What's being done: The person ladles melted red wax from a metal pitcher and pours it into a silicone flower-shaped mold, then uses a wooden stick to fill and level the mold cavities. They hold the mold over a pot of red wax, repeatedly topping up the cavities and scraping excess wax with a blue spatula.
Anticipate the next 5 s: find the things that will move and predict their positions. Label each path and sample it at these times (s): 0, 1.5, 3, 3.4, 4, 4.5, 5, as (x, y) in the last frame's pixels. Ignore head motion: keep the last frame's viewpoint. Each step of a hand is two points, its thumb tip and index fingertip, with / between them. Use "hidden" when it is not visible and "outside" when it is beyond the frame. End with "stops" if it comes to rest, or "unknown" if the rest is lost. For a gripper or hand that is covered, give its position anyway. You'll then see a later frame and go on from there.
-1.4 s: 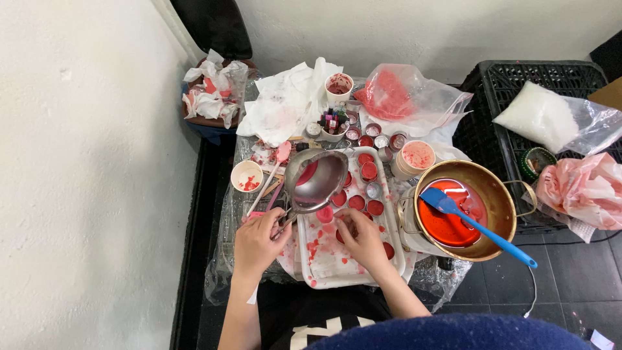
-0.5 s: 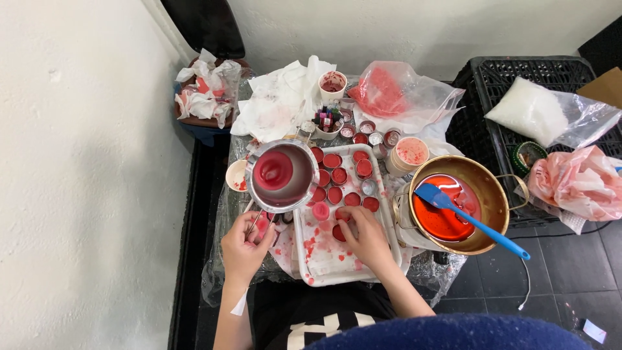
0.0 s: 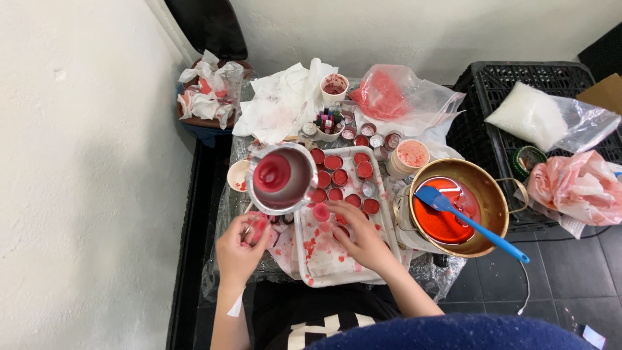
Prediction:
small steel pouring pot with wire handle: (282, 178) (226, 169) (300, 180) (308, 183) (314, 182) stops
left hand: (270, 227)/(257, 217) (234, 225)/(220, 218) (281, 227)/(269, 215) (286, 227)/(278, 217) (290, 227)/(284, 219) stops
right hand: (333, 232)/(328, 209) (284, 170)/(281, 163) (338, 198)/(340, 191) (339, 198)/(338, 189) (345, 197)/(344, 190) (348, 196)/(347, 189) (351, 195)/(351, 189)

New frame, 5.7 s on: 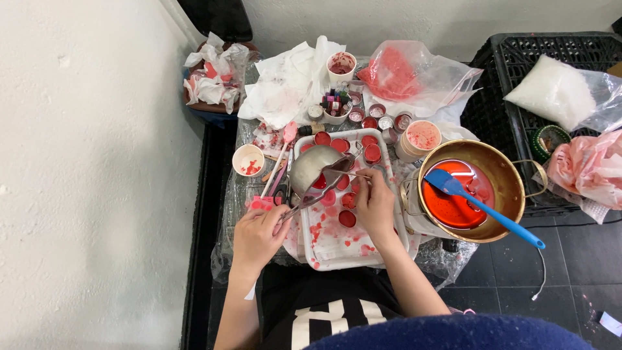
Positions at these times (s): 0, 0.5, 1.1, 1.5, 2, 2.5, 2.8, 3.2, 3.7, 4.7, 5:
wooden stirring stick: (345, 173) (348, 173) (350, 173) (350, 174) (350, 175) (351, 175) (351, 175) (353, 175) (354, 177) stops

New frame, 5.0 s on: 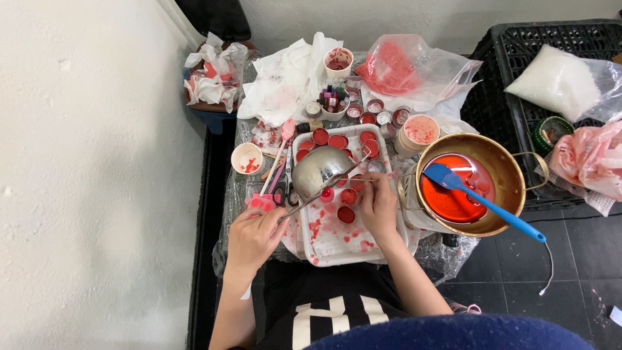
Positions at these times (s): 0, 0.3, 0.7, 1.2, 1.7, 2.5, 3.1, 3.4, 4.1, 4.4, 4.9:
small steel pouring pot with wire handle: (322, 172) (323, 172) (323, 172) (325, 173) (326, 174) (318, 169) (321, 173) (321, 173) (321, 172) (309, 170) (249, 184)
wooden stirring stick: (354, 179) (355, 178) (356, 177) (360, 178) (359, 178) (348, 177) (350, 177) (350, 182) (349, 175) (336, 171) (274, 183)
left hand: (288, 218)/(282, 214) (289, 217)/(283, 214) (289, 217)/(284, 213) (289, 218)/(285, 215) (290, 217)/(285, 213) (285, 212)/(278, 208) (287, 216)/(282, 212) (287, 216)/(281, 212) (286, 216)/(280, 212) (277, 214)/(267, 210) (224, 235)/(215, 235)
right hand: (367, 183)/(364, 178) (368, 182)/(365, 177) (369, 181)/(367, 176) (369, 181)/(367, 176) (370, 182)/(368, 177) (367, 179)/(365, 174) (366, 180)/(362, 175) (368, 182)/(364, 178) (365, 180)/(362, 173) (352, 175)/(349, 167) (295, 187)/(296, 180)

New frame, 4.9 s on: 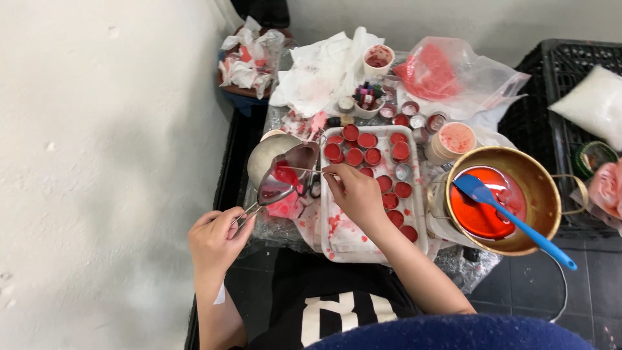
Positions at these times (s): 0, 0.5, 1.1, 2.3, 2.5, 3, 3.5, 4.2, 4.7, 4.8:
small steel pouring pot with wire handle: (282, 168) (257, 178) (260, 176) (241, 170) (241, 169) (241, 169) (234, 166) (307, 196) (336, 220) (341, 226)
wooden stirring stick: (306, 170) (281, 178) (280, 193) (291, 203) (290, 203) (291, 202) (303, 201) (327, 191) (340, 223) (345, 221)
left hand: (251, 214)/(243, 213) (236, 225)/(227, 226) (240, 223)/(232, 225) (230, 219)/(219, 221) (229, 218)/(219, 221) (229, 218)/(218, 221) (228, 218)/(216, 220) (276, 243)/(264, 237) (306, 261)/(297, 252) (306, 265)/(298, 256)
right hand: (326, 177)/(328, 170) (305, 183)/(296, 176) (300, 202)/(295, 199) (308, 211)/(305, 203) (306, 210)/(304, 203) (307, 209)/(305, 202) (324, 209)/(321, 204) (343, 203)/(345, 195) (359, 224)/(356, 217) (365, 226)/(363, 219)

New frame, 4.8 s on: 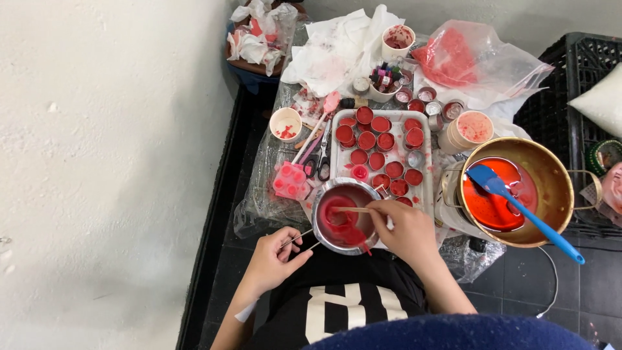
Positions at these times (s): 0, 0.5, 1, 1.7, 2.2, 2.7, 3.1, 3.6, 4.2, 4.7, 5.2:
small steel pouring pot with wire handle: (346, 215) (348, 181) (403, 159) (410, 177) (407, 176) (404, 174) (406, 171) (378, 153) (357, 131) (356, 127) (340, 103)
wooden stirring stick: (351, 210) (375, 171) (416, 151) (415, 178) (402, 191) (407, 187) (407, 185) (399, 160) (358, 151) (356, 150) (358, 124)
left hand: (308, 252)/(300, 243) (307, 227)/(300, 215) (360, 202)/(356, 191) (378, 223)/(370, 210) (377, 232)/(365, 208) (372, 244)/(367, 205) (369, 228)/(365, 199) (345, 215)/(337, 198) (326, 192)/(318, 179) (324, 187)/(319, 174) (309, 164)/(302, 153)
right hand: (371, 215)/(369, 209) (400, 183)/(400, 173) (433, 163)/(435, 159) (424, 187)/(429, 187) (412, 200)/(415, 199) (419, 198)/(423, 196) (417, 196)/(421, 196) (408, 177)/(412, 173) (373, 165)/(377, 161) (372, 163)/(374, 163) (379, 140)/(374, 143)

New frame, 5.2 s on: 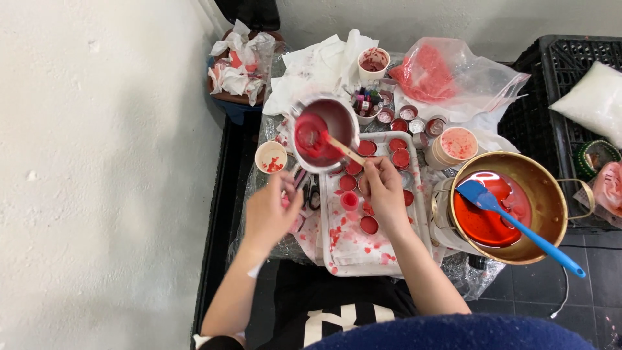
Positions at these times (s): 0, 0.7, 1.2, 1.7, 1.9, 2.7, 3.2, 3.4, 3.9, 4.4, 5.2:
small steel pouring pot with wire handle: (324, 132) (317, 88) (312, 81) stops
wooden stirring stick: (345, 149) (326, 100) (335, 100) (344, 124) (339, 147) (351, 176) (348, 178) (351, 181) (362, 178) (352, 179) (358, 183)
pink square silicone flower mold: (289, 206) (289, 206) (289, 206) (284, 210) (279, 206) (327, 156) (329, 153) stops
left hand: (299, 193)/(291, 183) (295, 131)/(286, 120) (283, 190)/(258, 164) (298, 225)/(272, 204) (299, 218)/(272, 195) (343, 174)/(317, 145) (343, 174)/(319, 144) (340, 173)/(317, 145) (348, 168)/(322, 145) (343, 168)/(321, 153) (342, 170)/(322, 154)
right hand: (368, 163)/(362, 167) (344, 110)/(341, 114) (355, 112)/(351, 116) (366, 137)/(362, 143) (364, 156)/(360, 160) (372, 190)/(373, 184) (363, 196)/(367, 191) (364, 197)/(369, 195) (374, 191)/(378, 187) (363, 196)/(369, 191) (367, 197)/(374, 196)

